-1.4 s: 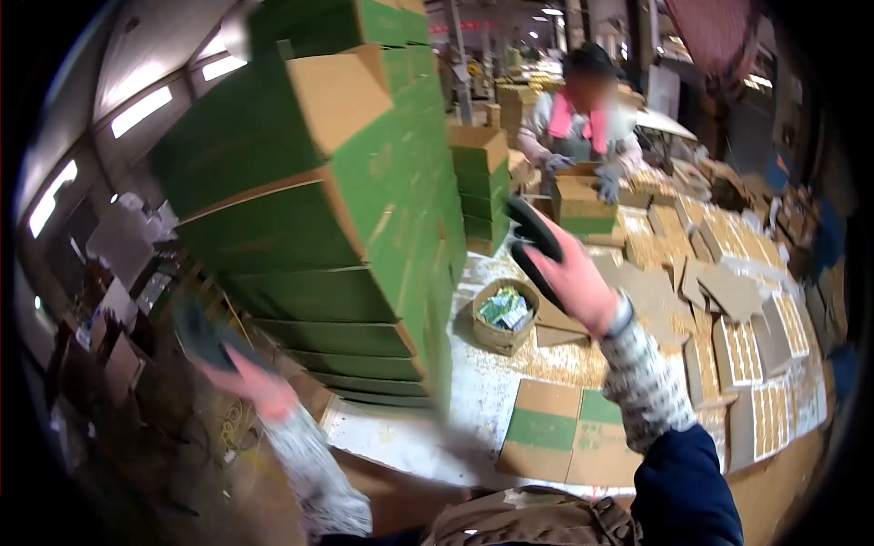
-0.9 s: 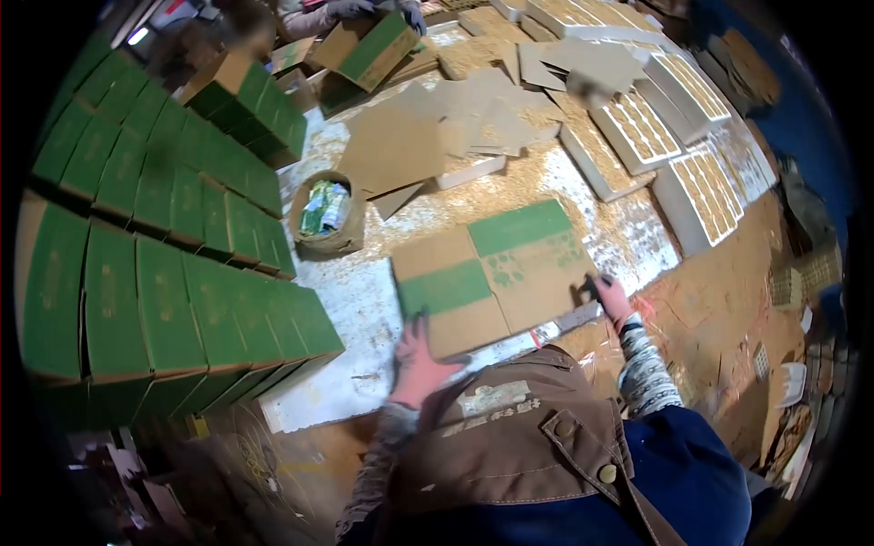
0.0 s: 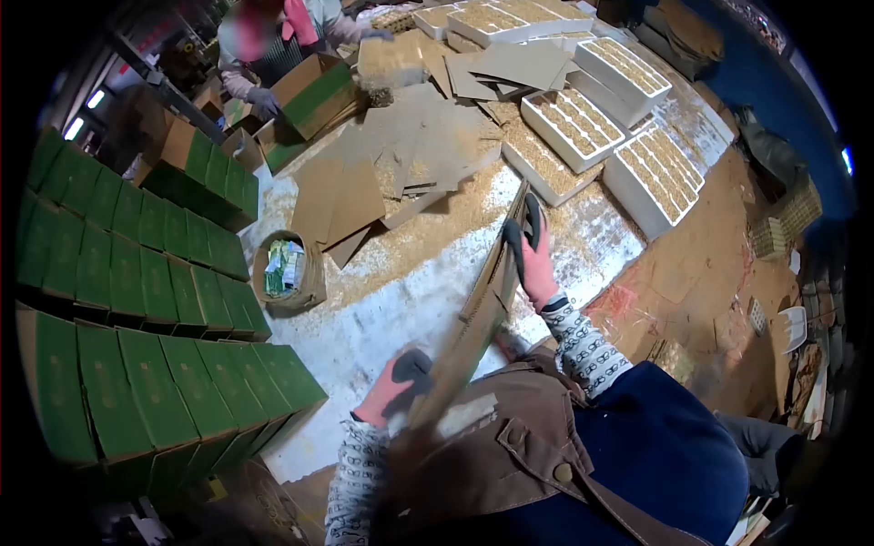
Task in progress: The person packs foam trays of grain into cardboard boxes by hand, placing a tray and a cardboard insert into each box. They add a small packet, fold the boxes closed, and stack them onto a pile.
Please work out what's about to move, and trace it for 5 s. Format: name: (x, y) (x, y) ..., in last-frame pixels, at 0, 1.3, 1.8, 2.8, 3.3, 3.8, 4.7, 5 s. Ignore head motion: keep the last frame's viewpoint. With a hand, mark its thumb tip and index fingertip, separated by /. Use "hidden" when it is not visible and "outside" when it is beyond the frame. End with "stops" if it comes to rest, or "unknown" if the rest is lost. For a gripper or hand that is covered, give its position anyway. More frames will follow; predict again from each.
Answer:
green and brown cardboard box: (471, 328) (429, 314) (430, 330) (432, 321) (439, 347) (449, 293) (451, 325) (451, 325)
white foam tray of grain: (571, 130) (571, 130) (571, 130) (553, 109) (422, 260) (440, 300) (446, 328) (446, 328)
brown cardboard insert sheet: (526, 64) (526, 64) (526, 64) (526, 64) (526, 64) (526, 64) (498, 144) (392, 254)
left hand: (426, 380)/(426, 367) (392, 338)/(361, 326) (367, 340)/(358, 328) (371, 334)/(368, 325) (352, 314)/(365, 305) (385, 326)/(368, 313) (280, 283)/(275, 285) (390, 341)/(378, 319)
right hand: (516, 237)/(535, 209) (470, 274)/(489, 233) (549, 227)/(553, 215) (556, 112)/(592, 135) (503, 262)/(487, 240) (489, 282)/(481, 247) (501, 150)/(503, 144) (450, 282)/(420, 270)

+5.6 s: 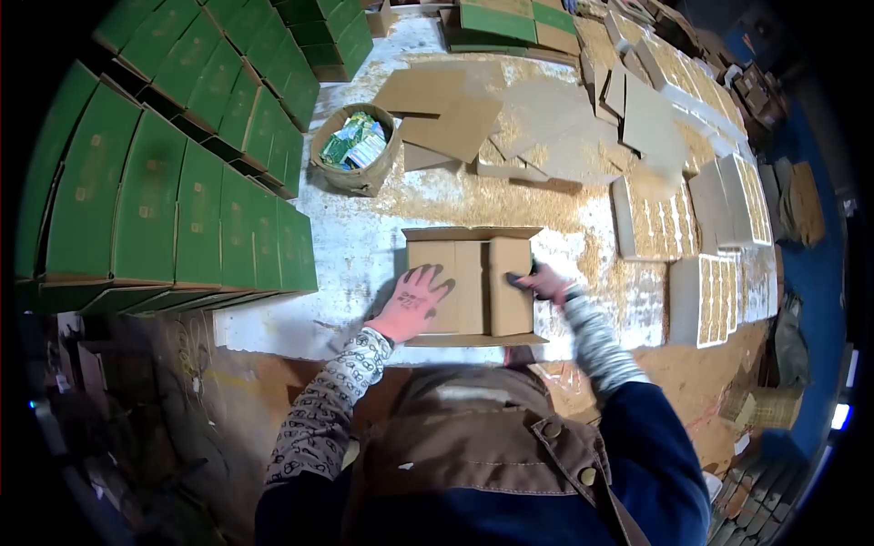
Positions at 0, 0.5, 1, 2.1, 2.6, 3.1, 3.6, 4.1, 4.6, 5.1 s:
green and brown cardboard box: (471, 287) (449, 151) hidden hidden hidden hidden hidden hidden hidden hidden
left hand: (434, 316)/(447, 282) (253, 264)/(256, 224) unknown
right hand: (513, 283)/(523, 265) (571, 163)/(552, 153) unknown

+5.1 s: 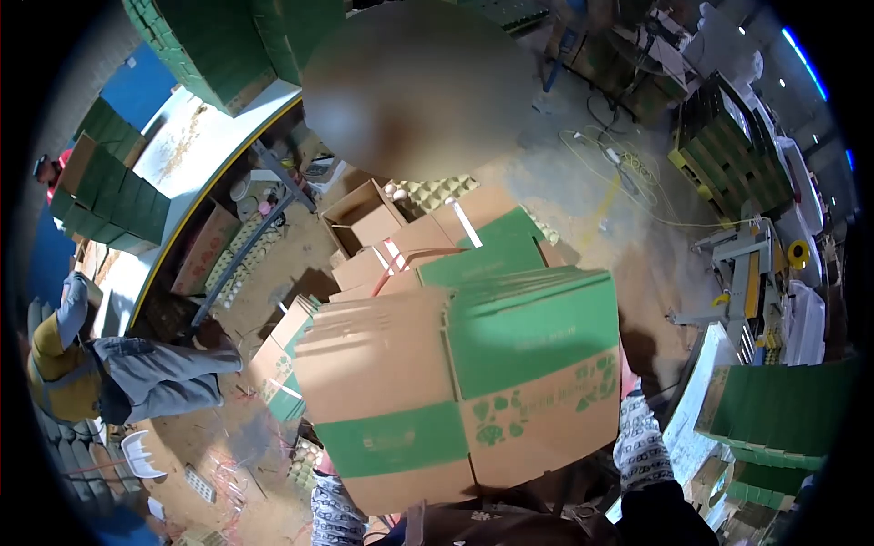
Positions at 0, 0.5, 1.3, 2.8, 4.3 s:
bundle of flattened boxes: (462, 389) (509, 420) (629, 525) outside outside
green and brown cardboard box: hidden hidden (620, 517) outside outside
left hand: (325, 393)/(341, 384) (372, 404)/(387, 394) (706, 469)/(702, 466) outside outside

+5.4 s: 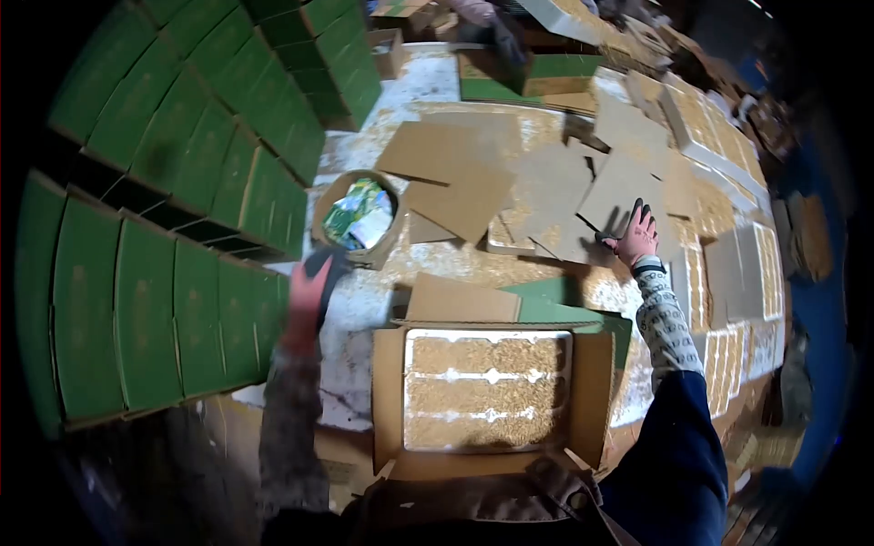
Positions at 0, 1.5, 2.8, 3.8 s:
brown cardboard insert sheet: (621, 195) (491, 422) hidden hidden
left hand: (337, 265)/(340, 256) (403, 441)/(412, 417) unknown
right hand: (607, 238)/(639, 200) (621, 387)/(630, 338) unknown

